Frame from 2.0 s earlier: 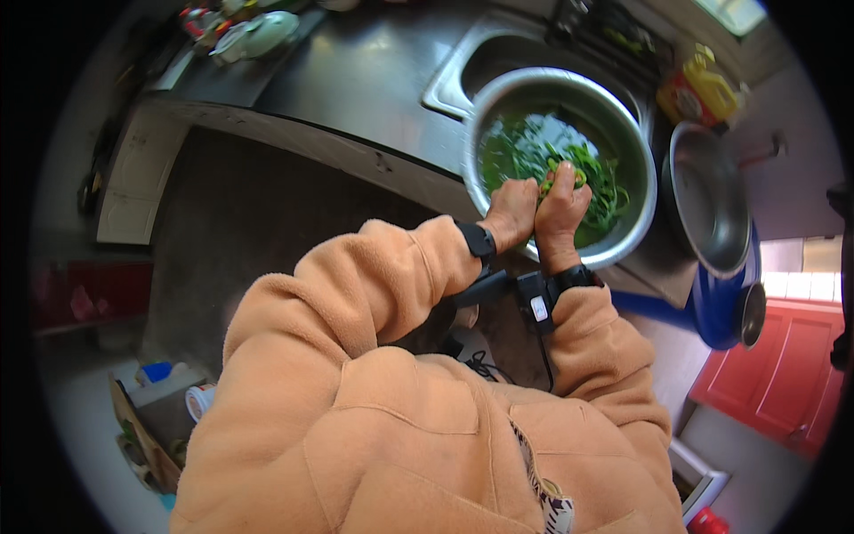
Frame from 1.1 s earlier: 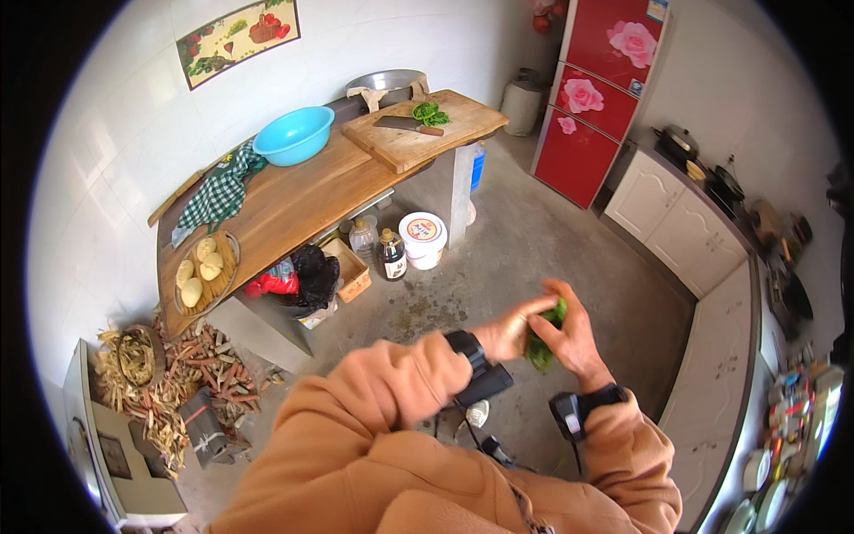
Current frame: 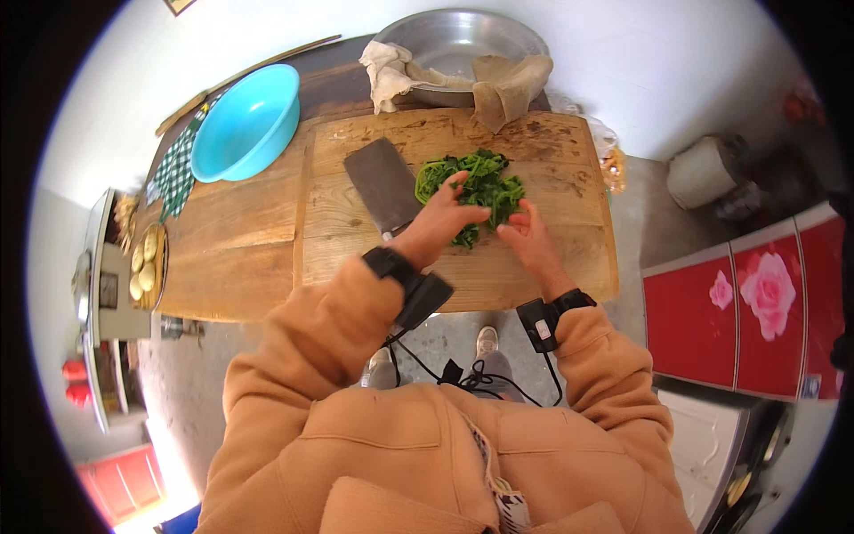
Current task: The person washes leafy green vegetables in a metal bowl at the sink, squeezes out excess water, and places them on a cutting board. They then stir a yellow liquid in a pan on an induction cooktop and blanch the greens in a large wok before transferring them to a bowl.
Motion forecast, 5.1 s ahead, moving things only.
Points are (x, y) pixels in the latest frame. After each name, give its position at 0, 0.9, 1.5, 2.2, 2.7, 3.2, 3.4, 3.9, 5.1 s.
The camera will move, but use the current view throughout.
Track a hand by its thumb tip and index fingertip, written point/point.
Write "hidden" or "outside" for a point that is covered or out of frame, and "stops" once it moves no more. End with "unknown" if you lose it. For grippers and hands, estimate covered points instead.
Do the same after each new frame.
bunch of leafy greens: (491, 198) (454, 246) hidden hidden hidden hidden hidden hidden hidden
left hand: (476, 212)/(465, 188) (323, 376)/(307, 357) outside outside outside outside outside outside outside
right hand: (500, 225)/(518, 203) (447, 301)/(455, 303) (233, 491)/(227, 488) outside outside outside outside outside outside

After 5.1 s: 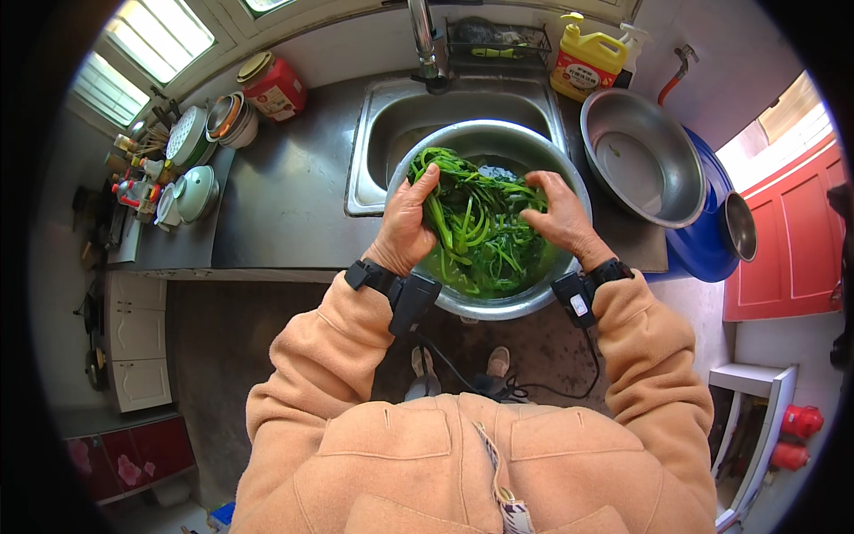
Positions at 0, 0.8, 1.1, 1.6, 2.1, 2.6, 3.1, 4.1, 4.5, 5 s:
bunch of leafy greens with long stems: (474, 203) (460, 204) (479, 190) (452, 192) (470, 191) (453, 202) (456, 208) (475, 146) (442, 187) (442, 180)
left hand: (433, 166)/(449, 161) (422, 142)/(461, 152) (417, 154)/(445, 157) (462, 195)/(465, 176) (465, 186)/(464, 163) (431, 181)/(459, 180) (436, 207)/(455, 205) (401, 169)/(458, 158) (413, 169)/(441, 170) (421, 156)/(450, 150)
right hand: (525, 205)/(524, 181) (467, 263)/(470, 201) (521, 201)/(512, 175) (469, 211)/(467, 161) (487, 231)/(481, 214) (435, 242)/(447, 185) (441, 229)/(446, 208) (479, 96)/(468, 105) (446, 238)/(434, 209) (519, 193)/(478, 201)

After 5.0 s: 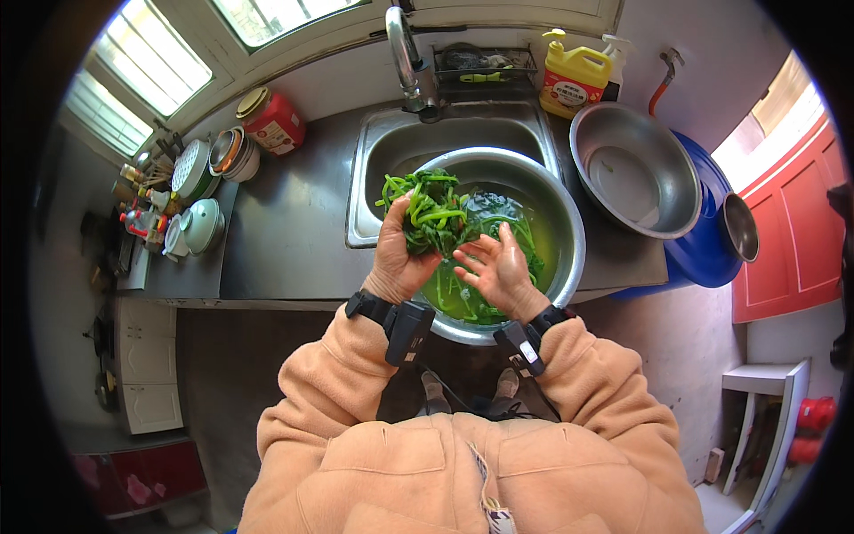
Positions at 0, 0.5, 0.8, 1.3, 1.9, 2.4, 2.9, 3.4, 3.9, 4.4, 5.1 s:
bunch of leafy greens with long stems: (430, 214) (441, 236) (457, 238) (454, 233) (428, 261) (445, 262) (449, 251) (453, 246) (456, 244) (437, 234) (446, 259)
left hand: (404, 195)/(432, 186) (431, 219)/(448, 216) (426, 223)/(463, 217) (396, 204)/(433, 197) (403, 220)/(438, 222) (434, 226)/(457, 235) (481, 268)/(477, 251) (448, 235)/(469, 239) (453, 238)/(469, 241) (419, 212)/(445, 211) (419, 211)/(463, 227)
right hand: (504, 222)/(466, 231) (430, 258)/(436, 209) (451, 229)/(459, 209) (455, 193)/(447, 192) (419, 289)/(416, 260) (430, 281)/(433, 267) (440, 247)/(446, 238) (445, 237)/(449, 232) (454, 229)/(453, 230) (436, 220)/(441, 216) (433, 323)/(426, 298)

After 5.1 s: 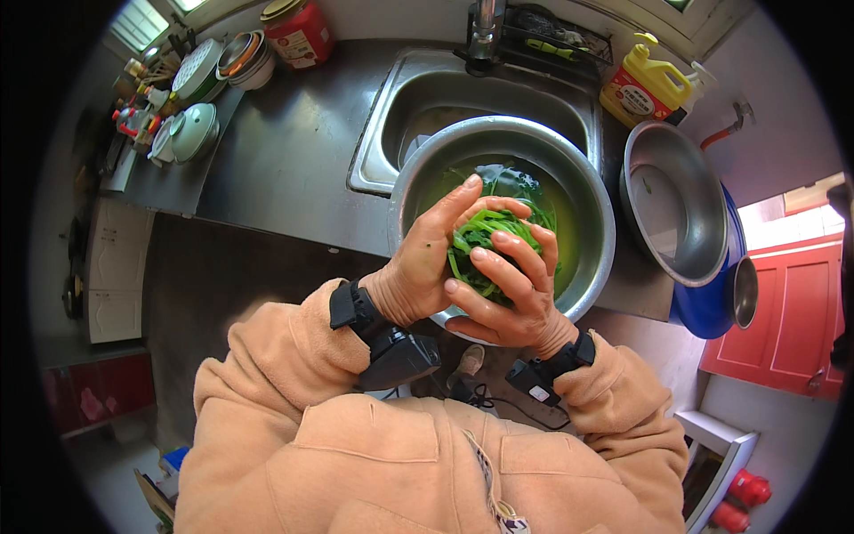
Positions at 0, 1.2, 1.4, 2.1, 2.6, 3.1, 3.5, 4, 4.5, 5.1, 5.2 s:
bunch of leafy greens with long stems: (488, 248) hidden hidden hidden hidden (517, 290) (523, 298) (471, 298) (175, 374) (119, 449) (117, 464)
left hand: (469, 174)/(521, 212) (507, 225)/(515, 237) (506, 226)/(515, 237) (513, 236)/(521, 243) (507, 240)/(513, 251) (507, 287)/(501, 259) (494, 258)/(502, 282) (460, 276)/(472, 290) (182, 360)/(193, 358) (140, 437)/(140, 431) (139, 461)/(137, 454)
right hand: (447, 320)/(449, 292) (484, 245)/(498, 245) (489, 237)/(502, 240) (518, 229)/(516, 236) (526, 248)/(514, 243) (536, 244)/(518, 248) (527, 245)/(510, 262) (490, 259)/(475, 275) (171, 345)/(179, 353) (125, 418)/(130, 416) (128, 422)/(131, 420)

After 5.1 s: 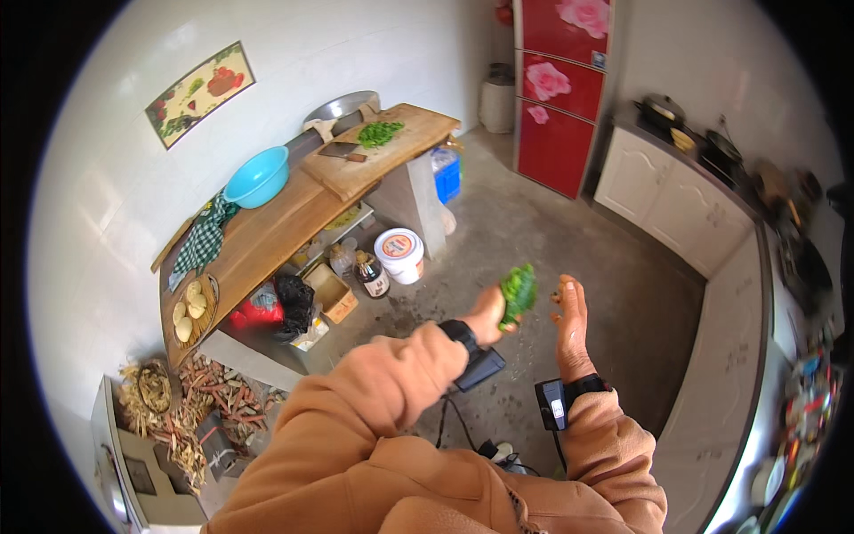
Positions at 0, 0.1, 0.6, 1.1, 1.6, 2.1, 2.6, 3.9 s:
bunch of leafy greens with long stems: (516, 294) (460, 192) (401, 100) (415, 104) (456, 91) hidden hidden hidden
left hand: (506, 278)/(521, 292) (447, 204)/(465, 212) (397, 114)/(395, 119) (407, 114)/(399, 113) (561, 112)/(559, 111) (637, 118)/(638, 119) (680, 122)/(679, 123) (701, 132)/(700, 133)
right hand: (565, 289)/(559, 284) (541, 247)/(540, 246) (543, 192)/(541, 193) (579, 181)/(578, 182) (689, 224)/(691, 222) (714, 194)/(714, 198) (746, 161)/(747, 157) (749, 162)/(749, 162)

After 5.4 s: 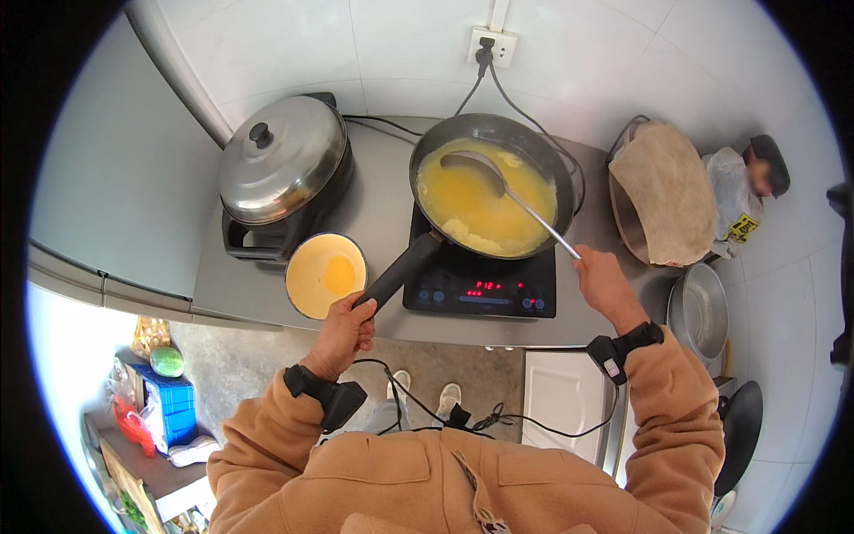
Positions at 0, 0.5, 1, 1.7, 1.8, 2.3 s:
long-handled metal spatula: (479, 167) (512, 174) (456, 172) (531, 192) (526, 187) (529, 176)
left hand: (376, 301)/(369, 307) (370, 300)/(364, 308) (376, 306)/(371, 312) (371, 293)/(368, 297) (367, 299)/(364, 303) (370, 286)/(380, 287)
right hand: (578, 263)/(578, 261) (610, 266)/(612, 263) (575, 258)/(572, 250) (647, 224)/(639, 212) (645, 201)/(639, 191) (653, 249)/(651, 229)

